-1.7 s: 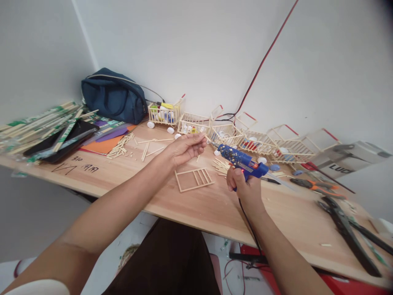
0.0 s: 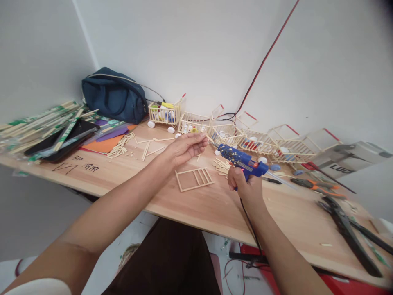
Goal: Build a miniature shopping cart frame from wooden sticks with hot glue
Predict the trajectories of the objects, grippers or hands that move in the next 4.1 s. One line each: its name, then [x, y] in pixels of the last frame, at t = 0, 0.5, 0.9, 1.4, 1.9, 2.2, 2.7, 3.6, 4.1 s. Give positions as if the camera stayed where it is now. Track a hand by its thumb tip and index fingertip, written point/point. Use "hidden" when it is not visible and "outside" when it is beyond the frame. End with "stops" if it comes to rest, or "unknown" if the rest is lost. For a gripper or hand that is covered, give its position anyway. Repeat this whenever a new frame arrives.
blue hot glue gun: [241, 160] [246, 159] [247, 159] [270, 170] [292, 204] [297, 213] stops
short wooden stick: [209, 139] [209, 140] [206, 141] [205, 141] [210, 146] [212, 148] [215, 153] [216, 158] [219, 158]
left hand: [206, 136]/[205, 137] [208, 137]/[206, 139] [208, 137]/[203, 140] [207, 136]/[202, 139] [212, 141]/[206, 143] [217, 146]/[209, 146] [222, 152]/[211, 151] [222, 161]/[213, 155] [209, 167]/[207, 163]
right hand: [234, 167]/[235, 184] [238, 165]/[236, 183] [241, 166]/[234, 178] [260, 176]/[265, 177] [289, 211]/[294, 210] [294, 203]/[299, 200] [215, 154]/[223, 155] [216, 159]/[220, 157] [218, 160]/[216, 156]

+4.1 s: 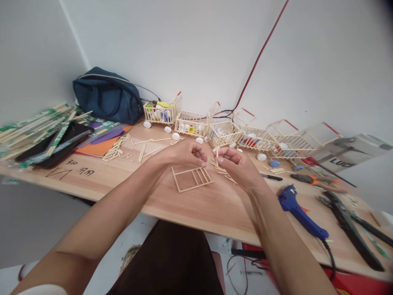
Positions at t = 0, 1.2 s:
ladder-like wooden stick frame: [192, 179] [201, 160]
left hand: [206, 167]/[205, 163] [192, 149]/[194, 152]

